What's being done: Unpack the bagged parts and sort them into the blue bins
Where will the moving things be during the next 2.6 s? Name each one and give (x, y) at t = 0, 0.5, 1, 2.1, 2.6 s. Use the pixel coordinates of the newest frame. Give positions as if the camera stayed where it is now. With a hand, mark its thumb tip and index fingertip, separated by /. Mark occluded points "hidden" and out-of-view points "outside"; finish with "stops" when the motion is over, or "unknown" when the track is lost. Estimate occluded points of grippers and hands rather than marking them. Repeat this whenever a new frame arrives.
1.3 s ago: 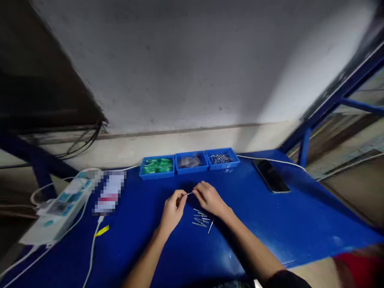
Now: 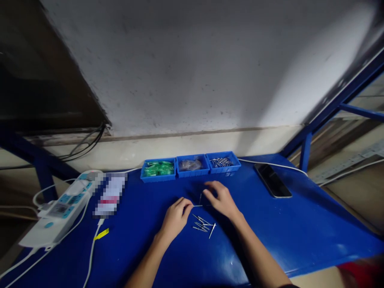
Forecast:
thin metal pin: (197, 206) (191, 199) (211, 186) hidden hidden
left hand: (190, 204)/(192, 209) (187, 202)/(187, 201) (194, 212)/(196, 212) (185, 192)/(186, 190) (190, 193)/(192, 190)
right hand: (206, 190)/(205, 185) (196, 198)/(196, 202) (220, 188)/(215, 191) (194, 210)/(190, 205) (200, 193)/(197, 193)

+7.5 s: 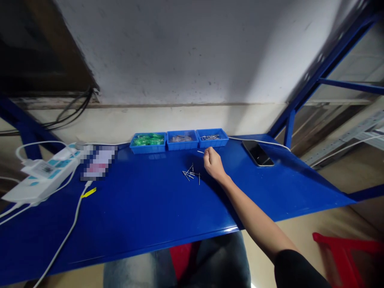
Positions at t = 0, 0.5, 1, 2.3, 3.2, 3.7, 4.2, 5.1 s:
thin metal pin: (201, 152) (200, 153) (189, 160) hidden hidden hidden hidden hidden
right hand: (206, 152)/(205, 156) (205, 154)/(204, 157) (195, 159)/(195, 165) (211, 140)/(215, 137) (188, 163)/(188, 165) (191, 159)/(190, 161) (210, 145)/(212, 144) (188, 162)/(188, 164)

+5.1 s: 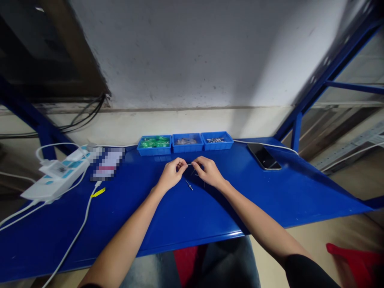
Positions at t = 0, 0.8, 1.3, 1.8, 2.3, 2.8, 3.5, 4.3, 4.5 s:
thin metal pin: hidden hidden (192, 182) (190, 167) (188, 168) hidden hidden hidden hidden
thin metal pin: hidden hidden hidden hidden hidden hidden (182, 161) (189, 165) (190, 166)
left hand: (187, 165)/(186, 167) (186, 164)/(185, 172) (188, 177)/(189, 182) (183, 165)/(187, 167) (185, 166)/(185, 171) (188, 166)/(189, 168) (180, 164)/(182, 162) (186, 165)/(187, 168) (186, 163)/(186, 170)
right hand: (194, 163)/(193, 166) (196, 163)/(194, 164) (205, 156)/(205, 153) (193, 168)/(191, 167) (192, 167)/(192, 172) (208, 145)/(207, 147) (188, 178)/(194, 173) (193, 166)/(191, 168) (193, 166)/(192, 168)

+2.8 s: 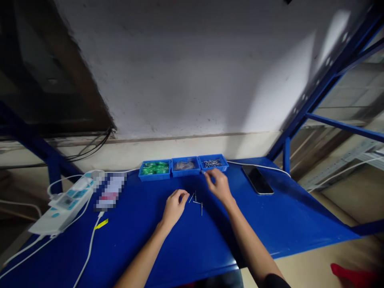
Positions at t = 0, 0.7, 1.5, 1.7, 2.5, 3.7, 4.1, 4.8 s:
thin metal pin: hidden (181, 187) (188, 192) (188, 193) hidden hidden hidden hidden
left hand: (186, 193)/(187, 195) (179, 189)/(182, 187) (185, 192)/(186, 195) (185, 191)/(185, 198) (190, 206)/(191, 203) (186, 192)/(187, 196) (184, 189)/(184, 195) (188, 194)/(187, 203)
right hand: (205, 173)/(204, 174) (186, 206)/(192, 198) (191, 194)/(190, 195) (192, 194)/(190, 195) (215, 169)/(213, 168) (194, 197)/(194, 195) (198, 212)/(192, 204) (198, 204)/(197, 202)

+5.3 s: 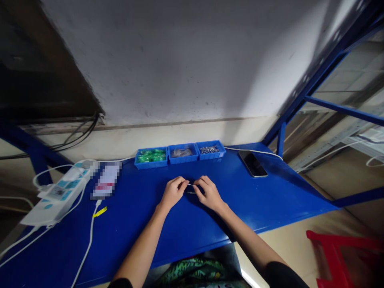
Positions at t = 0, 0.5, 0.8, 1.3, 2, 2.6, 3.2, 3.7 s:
thin metal pin: hidden hidden (189, 182) (189, 180) (189, 180) (201, 164) hidden hidden
thin metal pin: hidden hidden (192, 194) (192, 194) (192, 194) (192, 194) (191, 185) (188, 177)
left hand: (187, 181)/(186, 187) (187, 192)/(189, 192) (185, 182)/(186, 185) (186, 181)/(187, 182) (185, 179)/(187, 179) (186, 180)/(188, 178) (191, 187)/(192, 190) (185, 178)/(186, 183)
right hand: (195, 186)/(194, 187) (216, 148)/(218, 146) (195, 179)/(195, 174) (192, 182)/(191, 184) (194, 180)/(193, 183) (206, 169)/(204, 169) (203, 171)/(202, 172) (194, 181)/(192, 180)

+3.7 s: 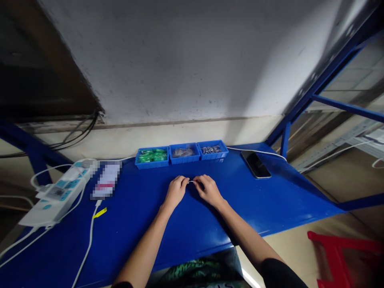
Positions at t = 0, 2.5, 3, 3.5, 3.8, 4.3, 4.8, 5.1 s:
blue bin for metal pins: (212, 150) (201, 168) (196, 171) (209, 171) (222, 165) (223, 152) (214, 150) (214, 150)
left hand: (187, 178)/(188, 184) (181, 167)/(181, 162) unknown
right hand: (196, 182)/(194, 181) (210, 176)/(215, 168) (197, 189)/(197, 179) (211, 186)/(213, 179) (226, 176)/(235, 173) (232, 153)/(237, 155) (216, 152)/(220, 148) (191, 158)/(194, 156)

